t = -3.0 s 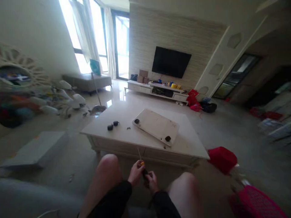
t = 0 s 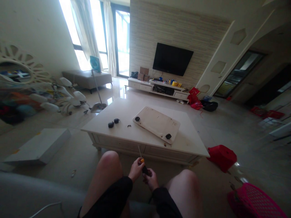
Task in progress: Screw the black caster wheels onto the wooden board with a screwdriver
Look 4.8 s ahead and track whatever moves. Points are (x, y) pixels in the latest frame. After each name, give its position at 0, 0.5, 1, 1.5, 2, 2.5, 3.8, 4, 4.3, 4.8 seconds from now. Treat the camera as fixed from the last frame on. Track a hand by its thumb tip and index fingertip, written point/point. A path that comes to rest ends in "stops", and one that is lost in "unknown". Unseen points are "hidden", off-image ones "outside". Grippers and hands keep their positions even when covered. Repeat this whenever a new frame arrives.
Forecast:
yellow and black screwdriver: (143, 162) (150, 161) stops
right hand: (143, 169)/(144, 171) (149, 166)/(147, 169) stops

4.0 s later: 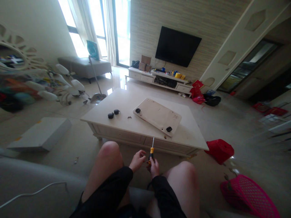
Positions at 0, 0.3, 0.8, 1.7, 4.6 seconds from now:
yellow and black screwdriver: (152, 151) (151, 152) (152, 152) (151, 152) (152, 160)
left hand: (145, 158)/(146, 155) (145, 158)/(146, 155) (145, 158)/(146, 155) (145, 158)/(146, 156) (157, 147)/(159, 145)

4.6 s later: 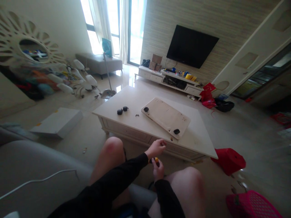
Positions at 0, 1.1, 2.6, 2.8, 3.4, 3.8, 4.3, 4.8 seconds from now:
yellow and black screwdriver: (156, 160) (187, 145) (164, 142) (158, 139) (162, 137) (166, 140) (156, 143) (155, 140)
pale wooden board: (166, 117) (166, 116) (173, 115) (170, 114) (166, 112) (167, 113) (168, 115) (168, 115)
left hand: (164, 149)/(166, 147) (161, 125)/(159, 125) (159, 125)/(156, 124) (154, 124)/(152, 123) (152, 121)/(150, 121) (151, 122)/(149, 122) (141, 119)/(141, 118) (136, 119)/(138, 118)
right hand: (154, 156)/(155, 159) (182, 133)/(184, 133) (163, 132)/(165, 134) (158, 128)/(159, 130) (166, 125)/(166, 131) (169, 129)/(170, 134) (156, 133)/(159, 134) (156, 136)/(157, 134)

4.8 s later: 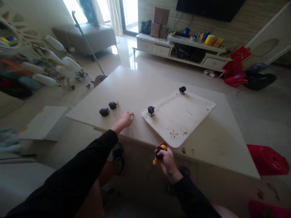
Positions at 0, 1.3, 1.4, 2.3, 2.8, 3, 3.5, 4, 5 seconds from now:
yellow and black screwdriver: (157, 159) (183, 130) (187, 128) (180, 128) (179, 130) (180, 128) (183, 127) (185, 125) (206, 126)
black caster wheel: (104, 112) (104, 112) (104, 112) (104, 112) (104, 112) (104, 112) (104, 112) (106, 112) (166, 123)
small screw: (132, 115) (147, 122) (150, 119) (153, 127) (154, 129) (154, 129) (156, 126) (157, 123) (173, 125)
left hand: (131, 119)/(134, 116) (146, 122)/(147, 123) (149, 124)/(151, 122) (152, 128)/(159, 124) (153, 129)/(159, 126) (153, 129)/(159, 125) (138, 119)/(142, 112) (110, 114)/(104, 107) (165, 128)/(166, 119)
right hand: (158, 153)/(161, 146) (200, 126)/(197, 125) (204, 124)/(201, 126) (192, 124)/(193, 126) (191, 123)/(194, 128) (186, 125)/(192, 124) (192, 124)/(195, 125) (195, 122)/(198, 123) (223, 124)/(223, 127)

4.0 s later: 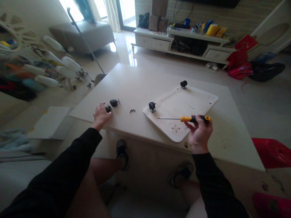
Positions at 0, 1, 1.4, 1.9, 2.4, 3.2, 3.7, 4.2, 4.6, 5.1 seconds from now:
yellow and black screwdriver: (187, 119) (208, 119) (214, 123) (222, 126) (218, 125) (214, 121) (211, 122) (207, 117) (202, 115) (199, 114)
black caster wheel: (107, 110) (169, 117) (179, 124) (183, 127) stops
small screw: (158, 118) (175, 120) (181, 126) (186, 131) (183, 130) (185, 129) (185, 129) (186, 130) (187, 131) (188, 131)
left hand: (111, 112)/(105, 104) (167, 122)/(167, 114) (173, 128)/(176, 121) (174, 130)/(180, 124) (173, 133)/(181, 127) (172, 132)/(181, 127) (172, 132)/(181, 127) (172, 132)/(181, 126) (173, 132)/(181, 126) (178, 130)/(181, 124)
right hand: (196, 116)/(200, 116) (226, 116)/(226, 119) (233, 118)/(230, 121) (243, 121)/(239, 123) (238, 120)/(234, 122) (227, 116)/(234, 113) (220, 119)/(230, 112) (209, 116)/(224, 102) (204, 113)/(214, 97) (195, 112)/(211, 96)

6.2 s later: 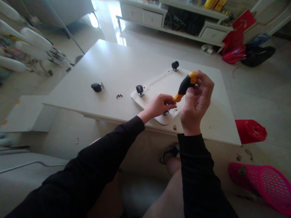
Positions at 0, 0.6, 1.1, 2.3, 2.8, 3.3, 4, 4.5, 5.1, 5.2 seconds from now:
black caster wheel: (166, 112) (166, 111) (166, 110) (166, 110) (165, 106) stops
left hand: (176, 106)/(174, 107) (176, 106)/(175, 107) (175, 107)/(175, 108) (175, 106)/(174, 106) (166, 111)/(173, 104) (162, 113)/(171, 109) (163, 113)/(170, 108) (161, 112)/(173, 107) stops
right hand: (190, 90)/(195, 71) (185, 87)/(194, 72) (182, 89)/(191, 71) (187, 86)/(194, 72) (186, 87)/(196, 73) (186, 88)/(197, 67) (183, 87)/(192, 68) (183, 88)/(193, 68) (178, 88)/(191, 71) (177, 88)/(192, 73)

